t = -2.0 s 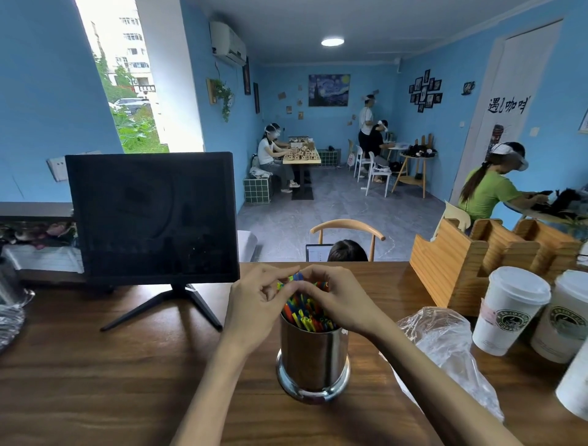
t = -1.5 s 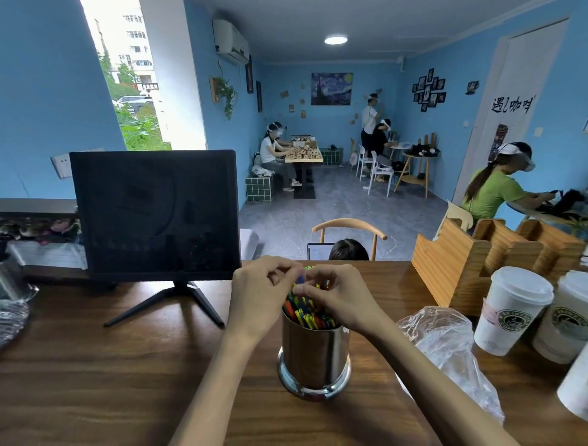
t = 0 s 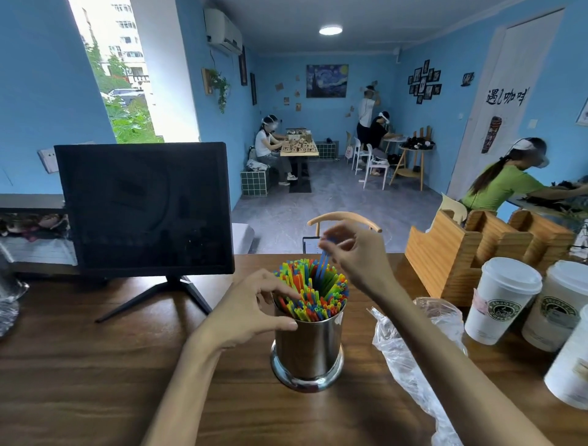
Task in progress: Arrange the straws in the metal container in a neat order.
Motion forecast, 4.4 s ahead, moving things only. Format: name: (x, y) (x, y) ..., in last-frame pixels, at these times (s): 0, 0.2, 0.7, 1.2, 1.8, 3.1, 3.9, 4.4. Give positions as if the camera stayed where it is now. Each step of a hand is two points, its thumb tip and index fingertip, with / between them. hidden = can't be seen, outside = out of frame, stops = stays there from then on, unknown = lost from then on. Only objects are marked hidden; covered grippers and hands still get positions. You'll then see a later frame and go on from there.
yellow and blue straw pair: hidden hidden hidden (296, 259) (291, 246) (277, 233) hidden hidden
left hand: (298, 325)/(299, 295) (299, 315)/(297, 299) (292, 291)/(293, 278) (293, 251)/(291, 238) (291, 233)/(283, 218) (258, 201)/(241, 186) (319, 259)/(328, 252) (308, 323)/(303, 297)
right hand: (321, 243)/(324, 237) (310, 268)/(312, 266) (309, 265)/(309, 263) (290, 272)/(287, 269) (290, 256)/(286, 256) (302, 272)/(306, 272) (308, 267)/(312, 245) (308, 268)/(310, 267)

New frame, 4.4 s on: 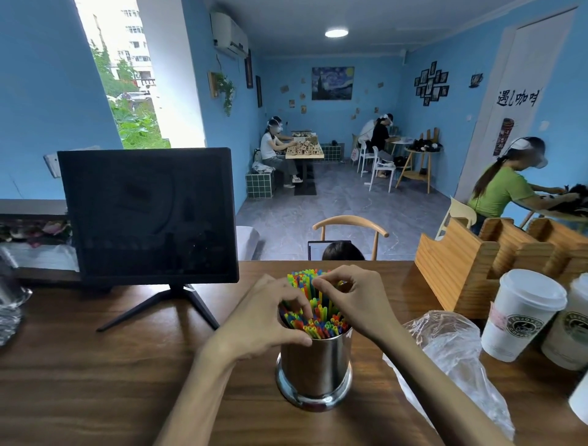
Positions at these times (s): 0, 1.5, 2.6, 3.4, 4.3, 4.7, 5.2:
yellow, orange and green straw bunch: hidden hidden (313, 314) (292, 267) (310, 228) (323, 239) (331, 239)
left hand: (317, 342)/(311, 312) (319, 331)/(314, 313) (320, 303)/(316, 291) (273, 230)/(272, 216) (256, 230)/(249, 224) (289, 280)/(282, 278) (310, 260)/(301, 241)
right hand: (316, 281)/(318, 279) (315, 286)/(316, 284) (315, 287)/(313, 286) (308, 303)/(309, 300) (303, 244)/(293, 241) (324, 217)/(313, 235) (314, 234)/(318, 248)

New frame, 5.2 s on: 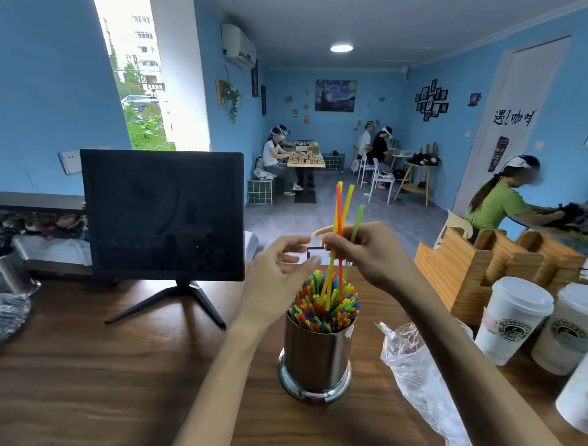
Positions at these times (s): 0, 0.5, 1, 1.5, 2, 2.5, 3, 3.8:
yellow, orange and green straw bunch: (338, 239) (322, 255) (320, 262) (335, 259) (351, 240) (334, 266) (327, 275) hidden
left hand: (319, 257)/(310, 239) (327, 226)/(324, 217) (320, 231)/(316, 222) (242, 202)/(236, 206) (311, 261)/(309, 257) (319, 243)/(314, 227) (337, 266)/(343, 253) (316, 276)/(327, 268)
right hand: (323, 234)/(326, 247) (308, 251)/(315, 270) (313, 253)/(304, 271) (331, 242)/(309, 251) (349, 226)/(336, 230) (317, 245)/(320, 248) (314, 274)/(304, 263) (320, 278)/(314, 254)

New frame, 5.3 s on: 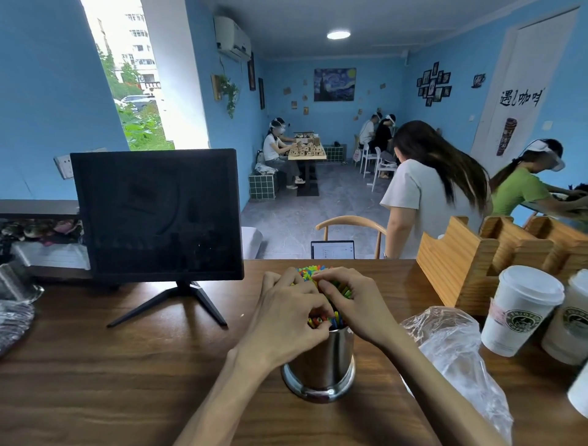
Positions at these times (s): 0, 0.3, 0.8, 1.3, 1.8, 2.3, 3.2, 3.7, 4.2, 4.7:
green straw pair: hidden hidden hidden hidden hidden (312, 277) (338, 240) (327, 261) (327, 264) (320, 267)
left hand: (331, 323)/(329, 316) (325, 316)/(326, 309) (332, 311)/(332, 305) (326, 311)/(329, 306) (321, 294)/(327, 287) (301, 239)/(304, 237) (320, 298)/(319, 276) (324, 326)/(322, 313) (303, 276)/(310, 264) (298, 260)/(299, 250)
right hand: (324, 284)/(314, 277) (324, 284)/(314, 278) (324, 285)/(314, 277) (323, 286)/(314, 278) (322, 285)/(312, 279) (331, 276)/(317, 284) (327, 220)/(324, 241) (310, 271)/(324, 284) (327, 242)/(327, 238) (304, 277)/(302, 279)

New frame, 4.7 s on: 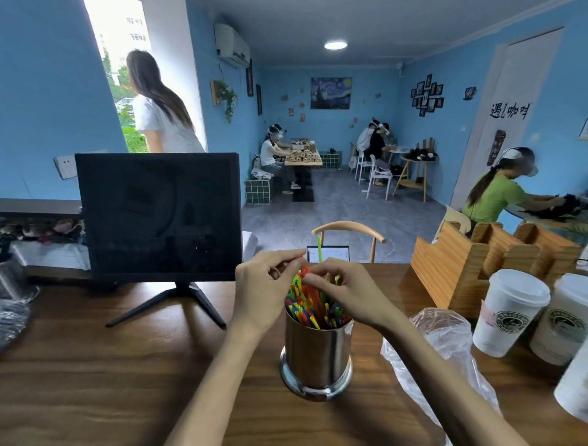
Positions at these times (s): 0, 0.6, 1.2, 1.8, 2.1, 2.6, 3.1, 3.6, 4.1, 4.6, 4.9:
left hand: (300, 260)/(302, 251) (317, 278)/(315, 274) (334, 303)/(336, 297) (310, 295)/(315, 286) (305, 288)/(302, 270) (303, 289)/(303, 270) (303, 292)/(305, 277) (303, 293)/(309, 281) (312, 326)/(312, 306) (314, 327)/(314, 304) (314, 314)/(321, 303)
right hand: (306, 277)/(304, 278) (332, 253)/(326, 234) (322, 267)/(321, 275) (326, 287)/(321, 278) (324, 283)/(326, 278) (323, 286)/(308, 273) (322, 286)/(309, 269) (325, 294)/(310, 275) (326, 296)/(312, 275) (325, 296)/(312, 274) (327, 289)/(314, 272)

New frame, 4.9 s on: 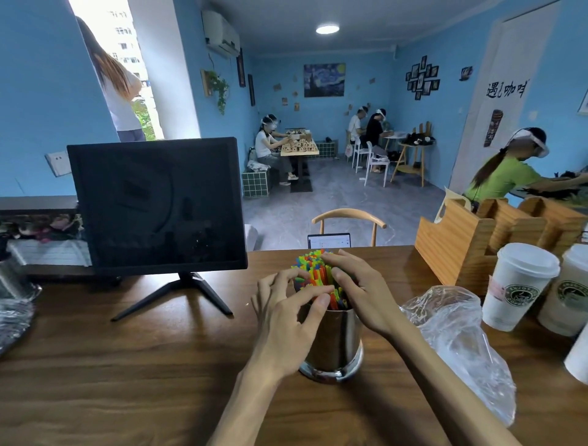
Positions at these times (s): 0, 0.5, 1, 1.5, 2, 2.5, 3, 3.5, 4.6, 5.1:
bundle of colorful straws: (321, 280) (329, 279) (329, 281) (334, 281) (328, 281) (338, 282) (332, 281) (324, 281) stops
yellow straw: hidden hidden hidden (353, 244) (300, 243) hidden hidden hidden hidden hidden
blue and yellow straw pair: hidden hidden hidden hidden hidden hidden (338, 250) (342, 206) (291, 227) (308, 225)
left hand: (325, 293)/(330, 284) (332, 279)/(335, 263) (322, 274)/(331, 266) (317, 269)/(323, 250) (250, 223)/(246, 218) (343, 271)/(344, 265) (309, 255)/(314, 249) (314, 237)/(331, 262) (291, 213)/(264, 180) (276, 198)/(261, 182)
right hand: (335, 269)/(320, 253) (342, 271)/(336, 266) (330, 273)/(331, 272) (379, 191)/(377, 180) (345, 258)/(346, 258) (339, 246)/(337, 244) (342, 228)/(342, 236) (402, 159)/(394, 163) (316, 264)/(313, 261) (329, 261)/(330, 256)

